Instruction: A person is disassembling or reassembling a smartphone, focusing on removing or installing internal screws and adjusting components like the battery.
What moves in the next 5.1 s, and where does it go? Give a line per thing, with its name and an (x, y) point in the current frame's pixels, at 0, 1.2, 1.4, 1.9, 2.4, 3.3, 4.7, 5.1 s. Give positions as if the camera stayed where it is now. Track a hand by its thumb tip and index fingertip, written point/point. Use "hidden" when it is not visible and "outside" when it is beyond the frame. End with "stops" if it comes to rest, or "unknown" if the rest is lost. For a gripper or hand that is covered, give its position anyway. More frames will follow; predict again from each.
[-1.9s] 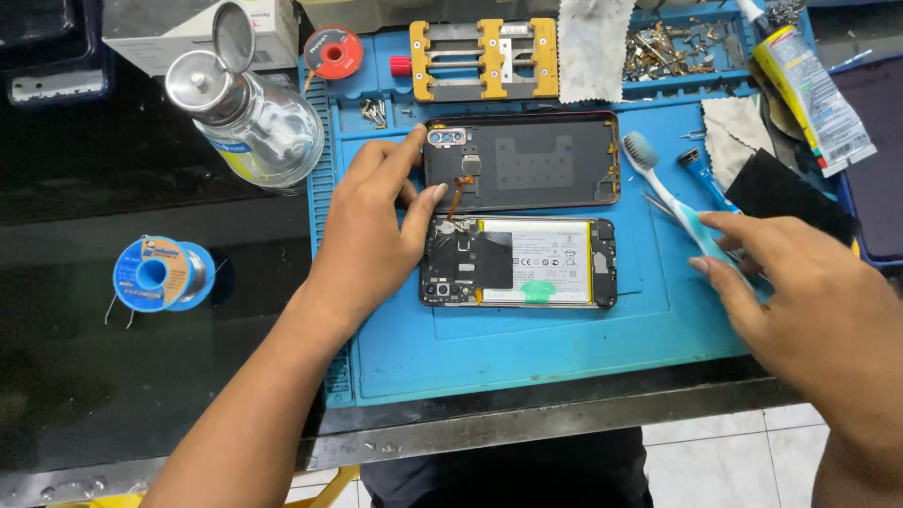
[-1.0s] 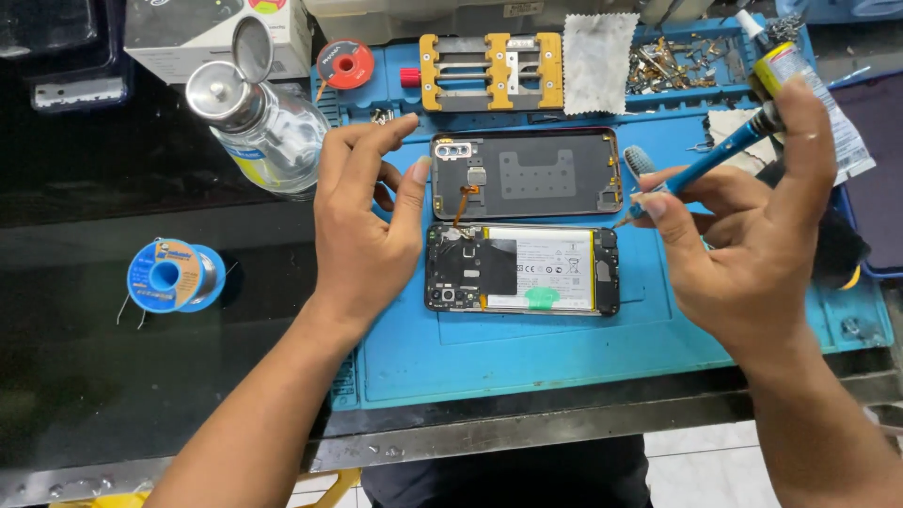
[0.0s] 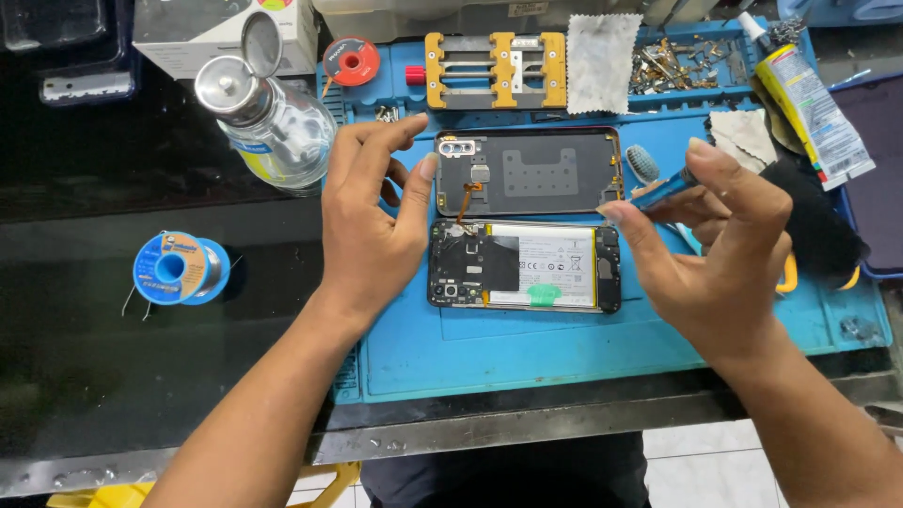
blue precision screwdriver: (660, 190) (662, 184) (666, 181) (670, 184) (674, 176) (728, 158) (683, 188) (684, 189)
left hand: (427, 160)/(425, 122) (443, 216)/(489, 211) (438, 216)/(492, 208) (497, 245)/(534, 230) (556, 224)/(576, 217) (562, 190)/(557, 196) (534, 196)/(562, 185) (533, 196)/(564, 184)
right hand: (612, 213)/(703, 163) (637, 208)/(700, 147) (647, 207)/(712, 134) (620, 217)/(719, 146) (644, 200)/(716, 130) (671, 177)/(808, 102) (651, 208)/(726, 149) (644, 209)/(724, 149)

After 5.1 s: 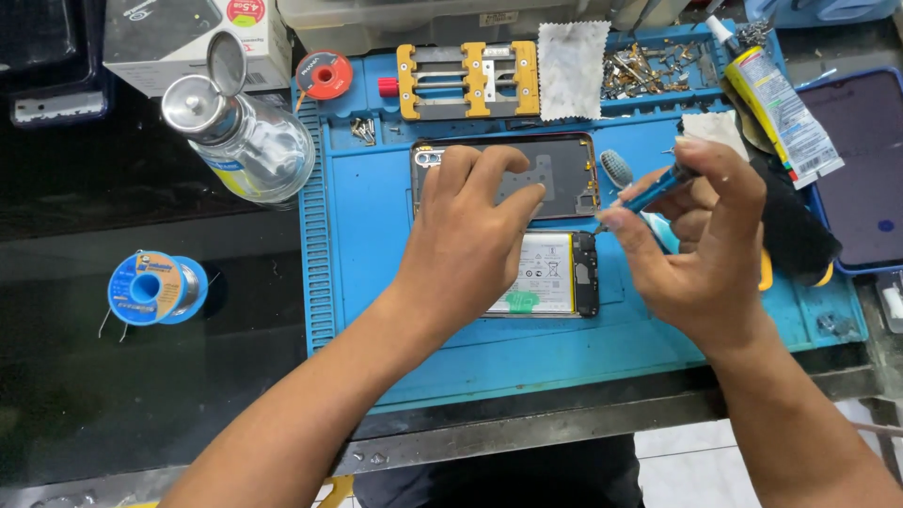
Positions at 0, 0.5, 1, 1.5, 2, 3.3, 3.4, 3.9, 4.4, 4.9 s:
blue precision screwdriver: (648, 196) (646, 189) (649, 187) (660, 188) (668, 184) (634, 217) (625, 226) (643, 204) (650, 211) (647, 204)
left hand: (504, 205)/(534, 193) (509, 203)/(532, 194) (505, 203)/(531, 193) (530, 216)/(546, 206) (543, 215)/(539, 202) (515, 187)/(521, 178) (518, 184)/(520, 179) (466, 125)/(476, 112) (491, 143)/(501, 123) (518, 167)/(529, 149)
right hand: (612, 216)/(681, 157) (628, 210)/(681, 137) (612, 223)/(687, 141) (630, 211)/(700, 151) (632, 206)/(717, 132) (596, 247)/(675, 187) (602, 250)/(647, 203) (640, 224)/(687, 156) (612, 232)/(689, 178) (634, 229)/(685, 162)

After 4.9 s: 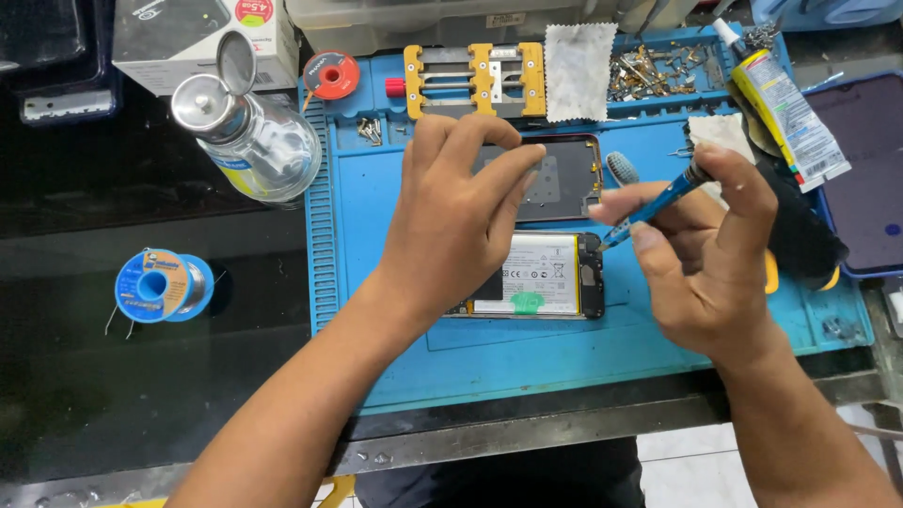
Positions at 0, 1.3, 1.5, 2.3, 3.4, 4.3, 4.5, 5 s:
blue precision screwdriver: (655, 206) (683, 200) (678, 203) (643, 233) (632, 229) (642, 215) stops
left hand: (526, 168)/(537, 150) (584, 246)/(568, 241) (522, 195)/(528, 198) (519, 180)/(521, 169) (515, 179)/(521, 172) (527, 185)/(530, 177) (528, 186)/(533, 181) (554, 214)/(558, 207)
right hand: (641, 231)/(695, 164) (651, 212)/(760, 147) (647, 222)/(740, 154) (589, 264)/(688, 205) (599, 263)/(665, 193) (606, 245)/(679, 178) (604, 253)/(678, 183) (621, 235)/(684, 164)

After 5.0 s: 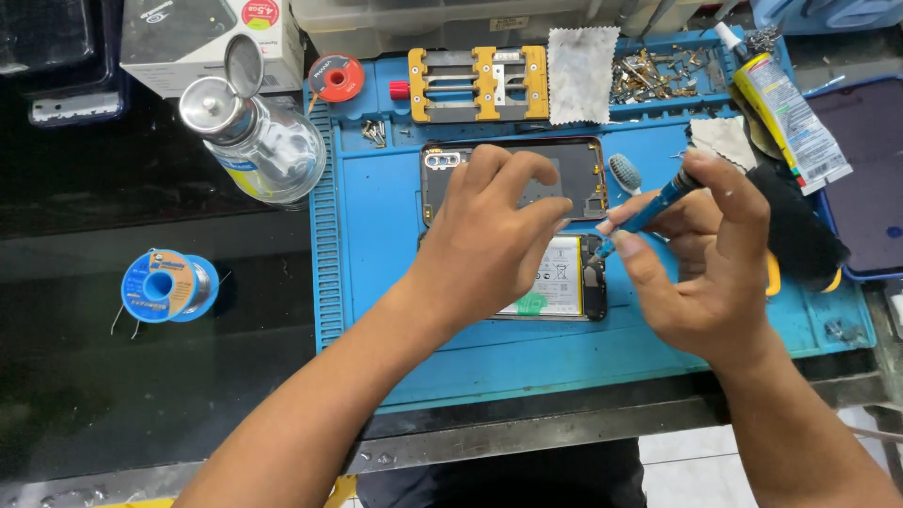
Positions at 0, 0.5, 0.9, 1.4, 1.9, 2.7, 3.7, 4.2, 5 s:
blue precision screwdriver: (646, 214) (681, 205) (668, 209) (643, 232) (648, 236) (657, 230) (657, 223) (660, 226) (691, 222)
left hand: (557, 216)/(562, 209) (583, 259)/(567, 251) (518, 193)/(516, 193) (522, 200)/(522, 184) (522, 196)/(524, 180) (523, 193)/(526, 181) (527, 189)/(532, 179) (535, 179)/(549, 162) (604, 257)/(608, 236)
right hand: (624, 237)/(687, 167) (644, 223)/(749, 152) (632, 233)/(717, 159) (605, 268)/(669, 198) (635, 254)/(680, 200) (627, 245)/(692, 191) (643, 248)/(695, 177) (642, 246)/(687, 189) (656, 244)/(726, 188)

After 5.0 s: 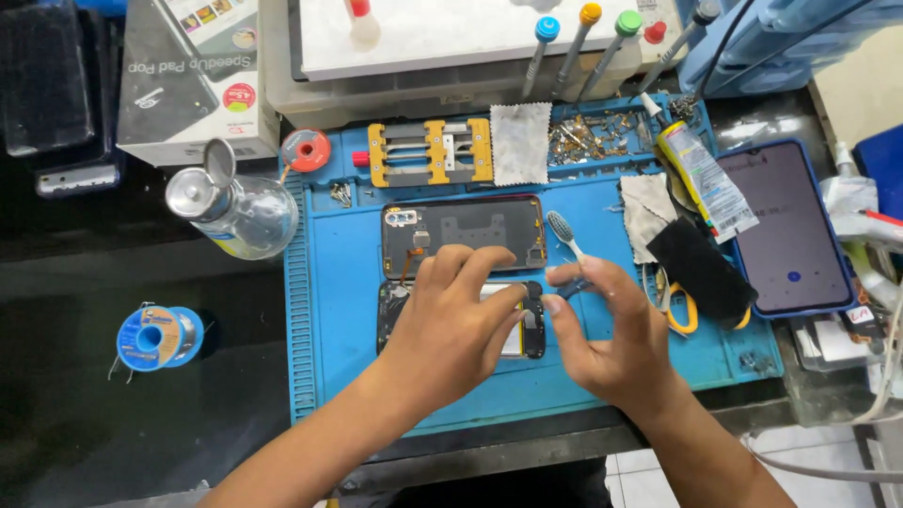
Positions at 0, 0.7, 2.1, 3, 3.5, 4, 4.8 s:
blue precision screwdriver: (571, 286) (548, 288) (555, 287) (545, 311) (554, 303) stops
left hand: (515, 311)/(513, 296) (500, 322)/(515, 309) (449, 252)/(453, 248) (437, 245)/(445, 234) (417, 242)/(426, 225) stops
right hand: (552, 301)/(587, 263) (538, 300)/(560, 255) (532, 303)/(572, 244) (523, 336)/(565, 305) (533, 314)/(566, 278) (540, 316)/(566, 272) (534, 322)/(566, 276)

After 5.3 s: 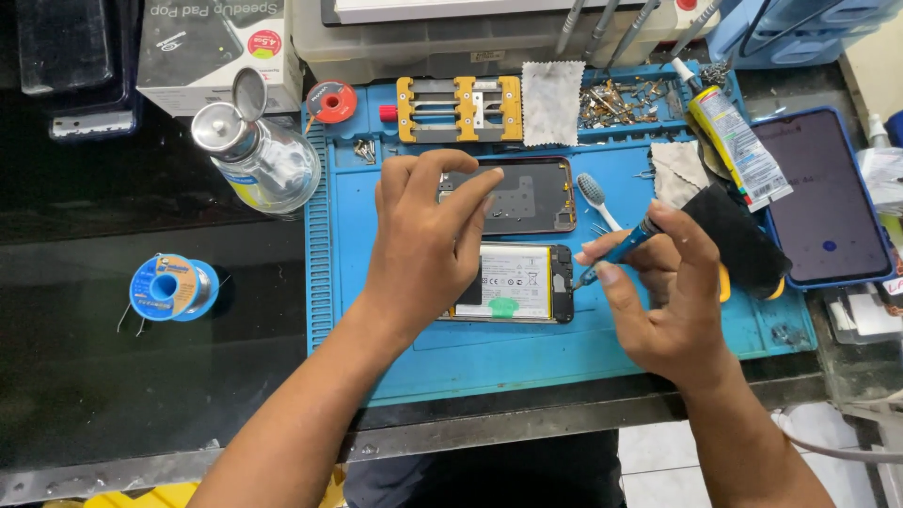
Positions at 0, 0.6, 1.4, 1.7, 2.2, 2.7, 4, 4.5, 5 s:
blue precision screwdriver: (618, 253) (618, 253) (668, 240) (653, 249) (606, 272) (586, 293) (589, 295) stops
left hand: (479, 200)/(497, 175) (525, 239)/(543, 227) (501, 205)/(505, 195) (499, 197)/(504, 182) (490, 193)/(492, 176) (488, 188)/(490, 173) (515, 284)/(520, 267) stops
right hand: (605, 272)/(650, 215) (600, 273)/(649, 217) (635, 251)/(742, 202) (619, 262)/(715, 208) (573, 293)/(637, 234) (572, 317)/(603, 272) (587, 313)/(614, 271) (564, 340)/(602, 285) (568, 334)/(613, 277)

